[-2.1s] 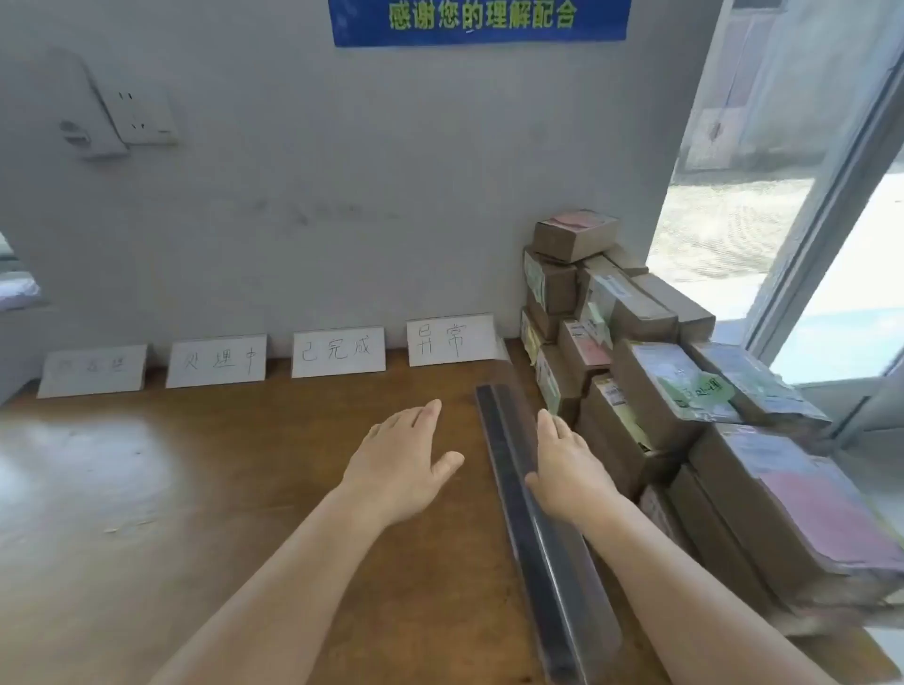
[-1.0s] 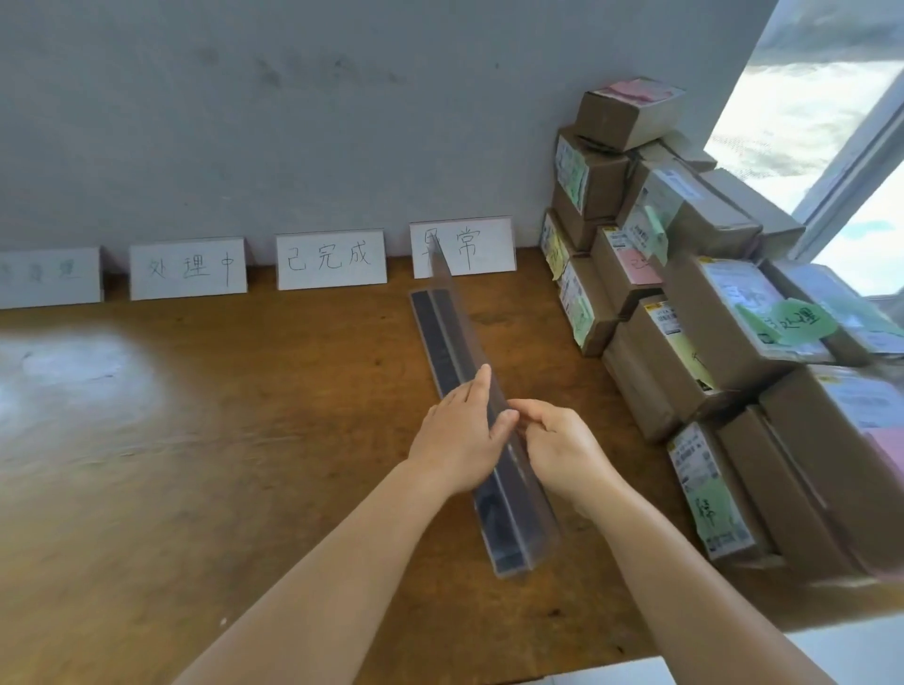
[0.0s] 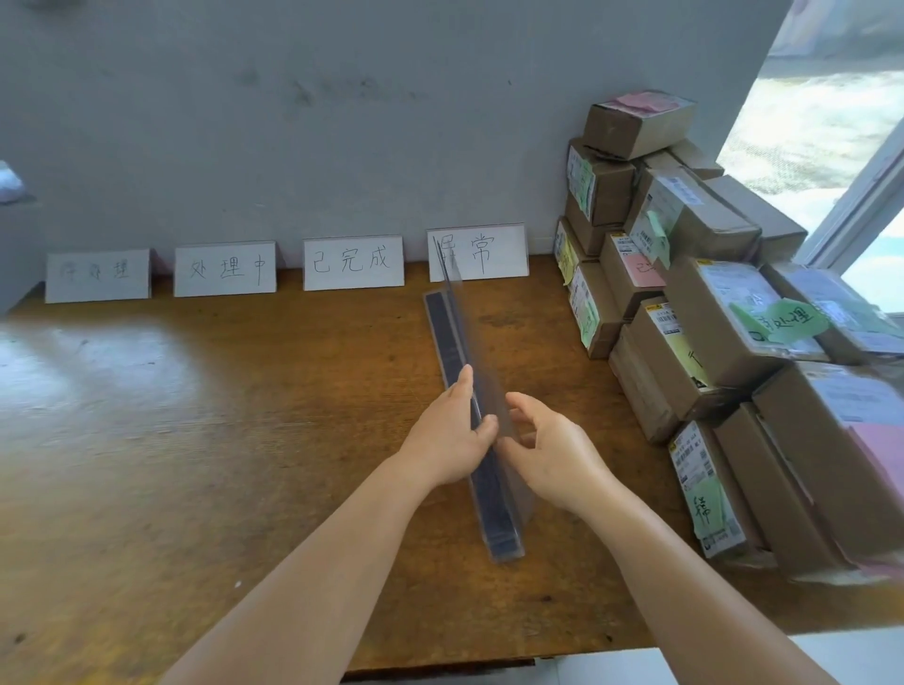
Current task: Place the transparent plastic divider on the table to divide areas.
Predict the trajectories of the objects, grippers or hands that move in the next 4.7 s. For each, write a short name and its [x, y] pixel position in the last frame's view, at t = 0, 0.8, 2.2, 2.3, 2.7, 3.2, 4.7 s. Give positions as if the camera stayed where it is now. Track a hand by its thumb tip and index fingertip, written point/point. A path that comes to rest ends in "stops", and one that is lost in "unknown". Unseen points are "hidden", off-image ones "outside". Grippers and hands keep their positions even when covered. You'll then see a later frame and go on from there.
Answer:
transparent plastic divider with dark strip: [483, 410] [497, 389] [568, 377] [570, 379] [568, 380] [569, 380] [557, 372]
transparent plastic divider with dark strip: [470, 417] [461, 420] [459, 410] [459, 411] [459, 414] [459, 414] [413, 421]
left hand: [495, 414]/[467, 357] [480, 413]/[459, 339] [475, 396]/[459, 336] [476, 395]/[461, 337] [482, 384]/[460, 338] [476, 381]/[458, 339] [400, 392]/[382, 348]
right hand: [498, 434]/[508, 382] [529, 445]/[528, 359] [605, 416]/[607, 344] [600, 414]/[606, 344] [571, 404]/[599, 342] [570, 407]/[606, 343] [475, 423]/[465, 361]

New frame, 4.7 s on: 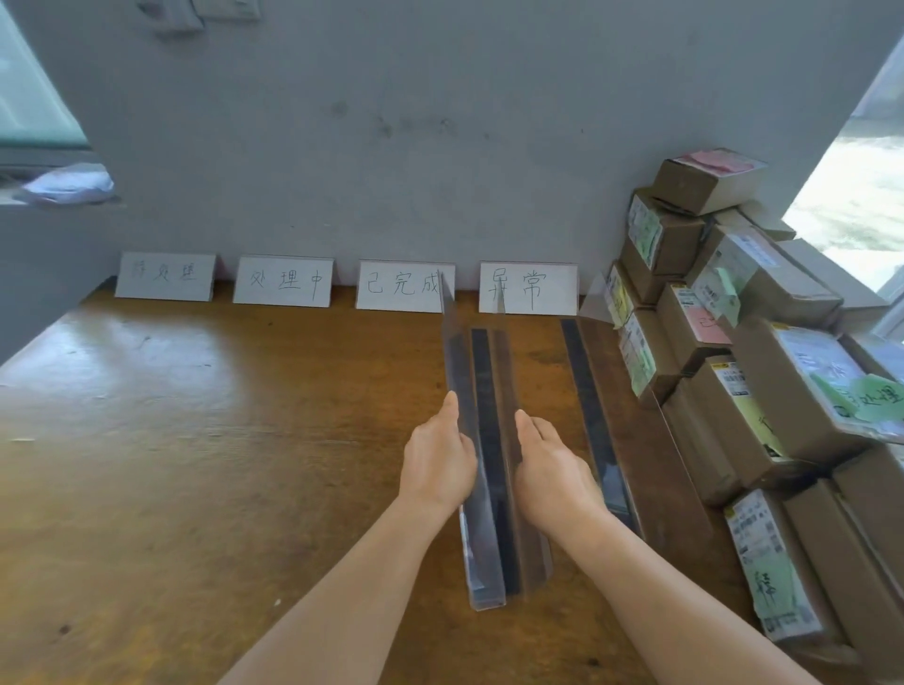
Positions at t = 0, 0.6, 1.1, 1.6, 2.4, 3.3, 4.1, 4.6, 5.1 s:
transparent plastic divider with dark strip: [504, 449] [481, 431] [486, 424] [484, 425] [491, 413] stops
transparent plastic divider with dark strip: hidden hidden hidden hidden hidden hidden [341, 452] [290, 458] [301, 432]
transparent plastic divider with dark strip: [468, 455] [396, 444] [394, 442] [397, 442] [398, 452] [388, 445] [261, 472] [153, 484] [163, 477]
left hand: [458, 425]/[443, 378] [404, 413]/[388, 369] [406, 413]/[389, 370] [414, 415]/[395, 369] [407, 421]/[394, 389] [400, 418]/[382, 386] [247, 440]/[258, 433] [153, 445]/[172, 411] [181, 444]/[176, 399]
right hand: [531, 465]/[525, 400] [496, 440]/[496, 377] [500, 435]/[505, 372] [486, 430]/[505, 370] [428, 426]/[444, 370] [398, 443]/[420, 399] [339, 466]/[346, 405] [283, 479]/[290, 412] [297, 444]/[306, 383]

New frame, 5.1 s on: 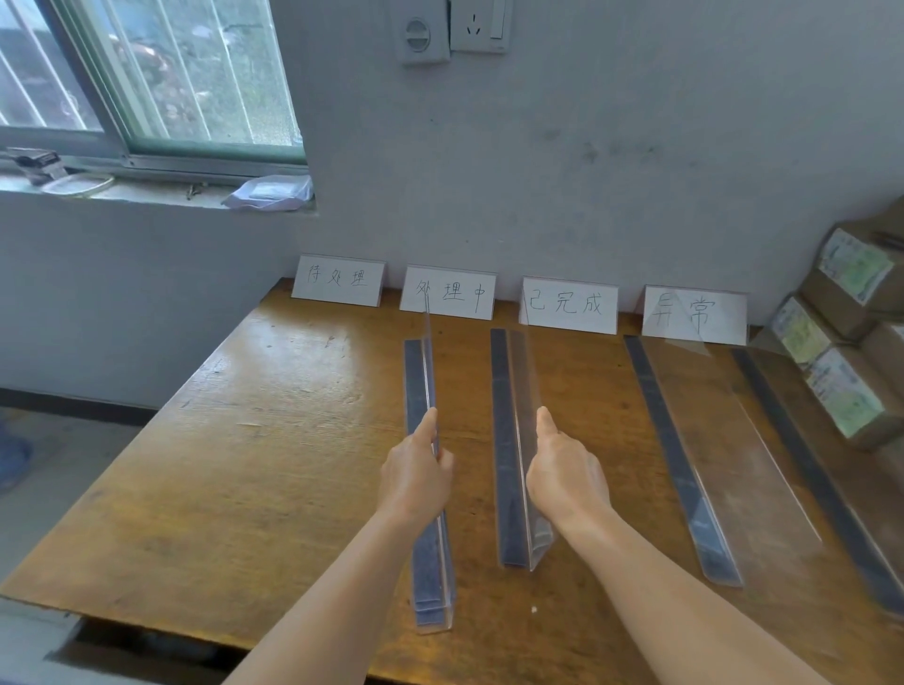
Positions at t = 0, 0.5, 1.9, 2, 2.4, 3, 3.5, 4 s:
transparent plastic divider with dark strip: [517, 441] [520, 427] [527, 421] stops
transparent plastic divider with dark strip: hidden hidden hidden [438, 462] [368, 442] [192, 412] [218, 365] [232, 355]
transparent plastic divider with dark strip: [425, 473] [426, 474] [428, 469] [424, 472] [374, 443] [244, 433] [241, 417] [243, 410]
left hand: [443, 443]/[429, 399] [438, 444]/[429, 401] [427, 430]/[415, 389] [422, 432]/[413, 386] [361, 416]/[363, 377] [248, 402]/[270, 370] [251, 390]/[261, 352] [258, 385]/[266, 348]
right hand: [551, 453]/[555, 394] [546, 437]/[556, 381] [435, 431]/[445, 383] [433, 429]/[436, 381] [427, 426]/[420, 377] [354, 399]/[354, 369] [360, 371]/[360, 342] [358, 362]/[370, 332]

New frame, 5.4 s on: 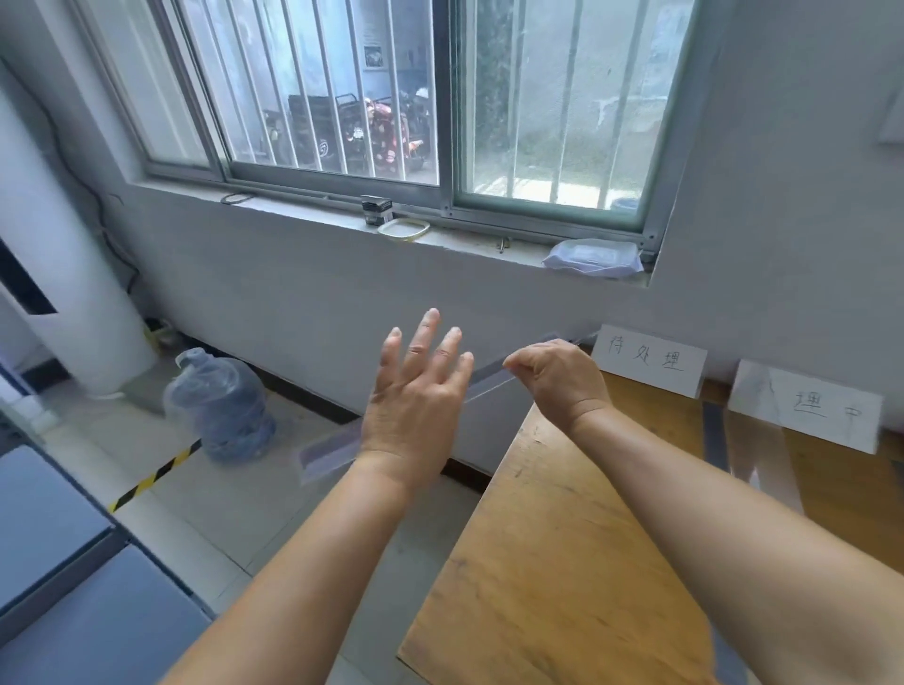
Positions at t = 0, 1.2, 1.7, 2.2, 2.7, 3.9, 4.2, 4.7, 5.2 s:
transparent plastic divider with dark strip: [459, 395] [574, 522] [577, 539] [574, 518] [568, 485] [561, 471] stops
left hand: [434, 402]/[458, 358] [562, 505]/[548, 471] [582, 539]/[589, 508] [566, 492]/[584, 480] [555, 454]/[560, 428] [554, 447]/[554, 424] [562, 456]/[553, 427] [648, 484]/[641, 436] outside
right hand: [512, 356]/[506, 366] [595, 469]/[597, 492] [589, 515]/[567, 505] [522, 596]/[564, 482] [514, 532]/[556, 445] [517, 518]/[551, 444] [523, 522]/[567, 447] [648, 521]/[704, 440] outside

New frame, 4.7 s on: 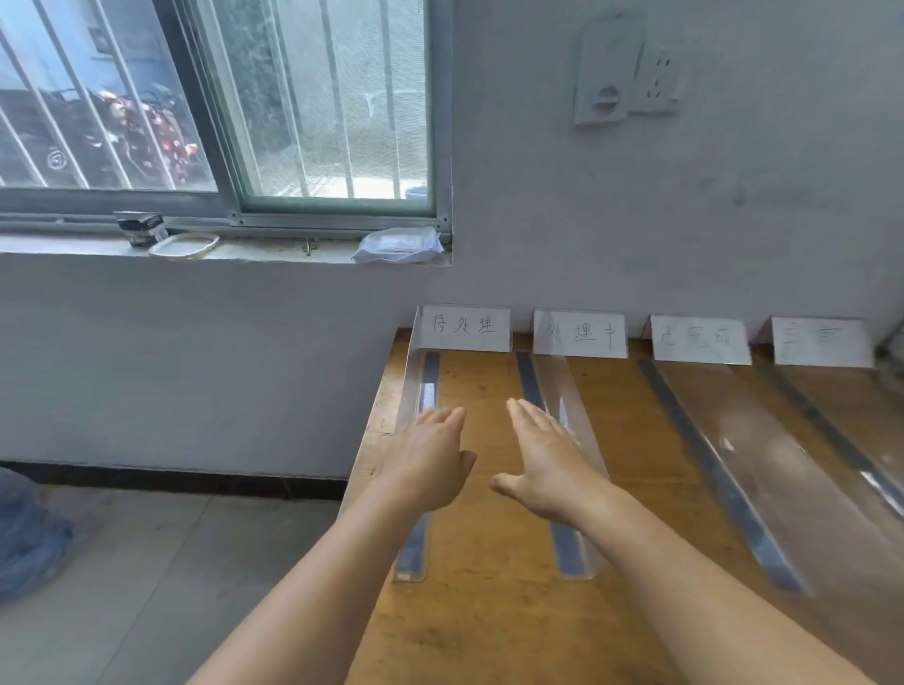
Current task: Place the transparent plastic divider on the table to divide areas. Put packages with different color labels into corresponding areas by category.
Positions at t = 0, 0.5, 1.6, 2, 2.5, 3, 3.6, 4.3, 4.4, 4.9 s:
left hand: [475, 439]/[463, 398] [667, 479]/[659, 416] outside outside outside outside outside outside outside outside
right hand: [482, 470]/[509, 386] [678, 492]/[712, 408] outside outside outside outside outside outside outside outside

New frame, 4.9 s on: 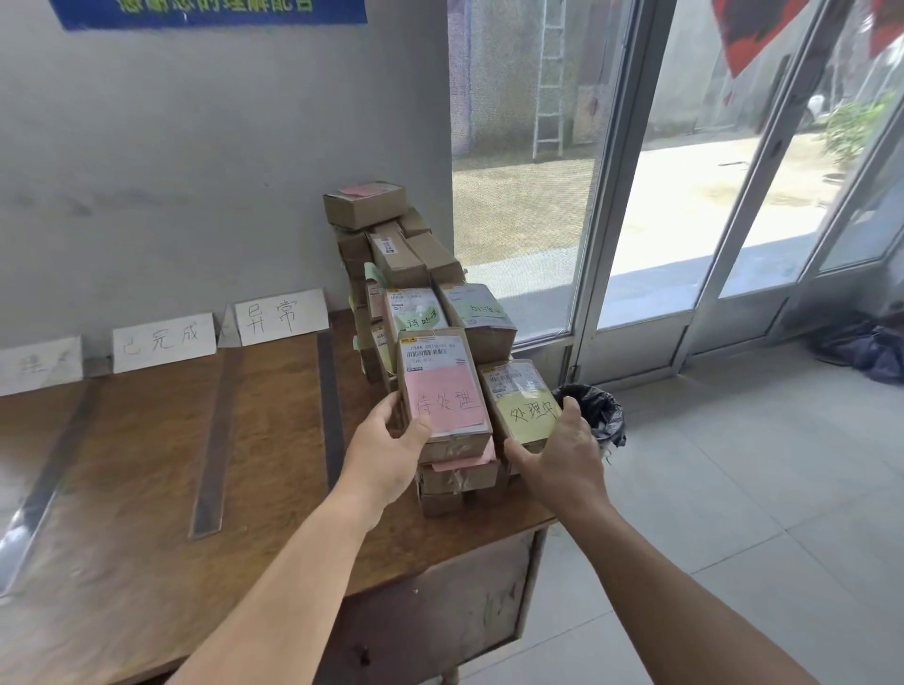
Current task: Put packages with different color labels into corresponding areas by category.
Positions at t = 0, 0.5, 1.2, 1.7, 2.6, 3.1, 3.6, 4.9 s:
cardboard box with pink label: [442, 393] [450, 382] [273, 356] [5, 393] outside outside outside outside
cardboard box with yellow label: [520, 404] [531, 370] [361, 323] [98, 355] outside outside outside outside
left hand: [423, 408]/[395, 382] [432, 402]/[402, 373] [250, 394]/[212, 363] outside outside outside outside outside
right hand: [507, 437]/[571, 395] [518, 416]/[576, 373] [334, 386]/[401, 315] [45, 424]/[108, 342] outside outside outside outside

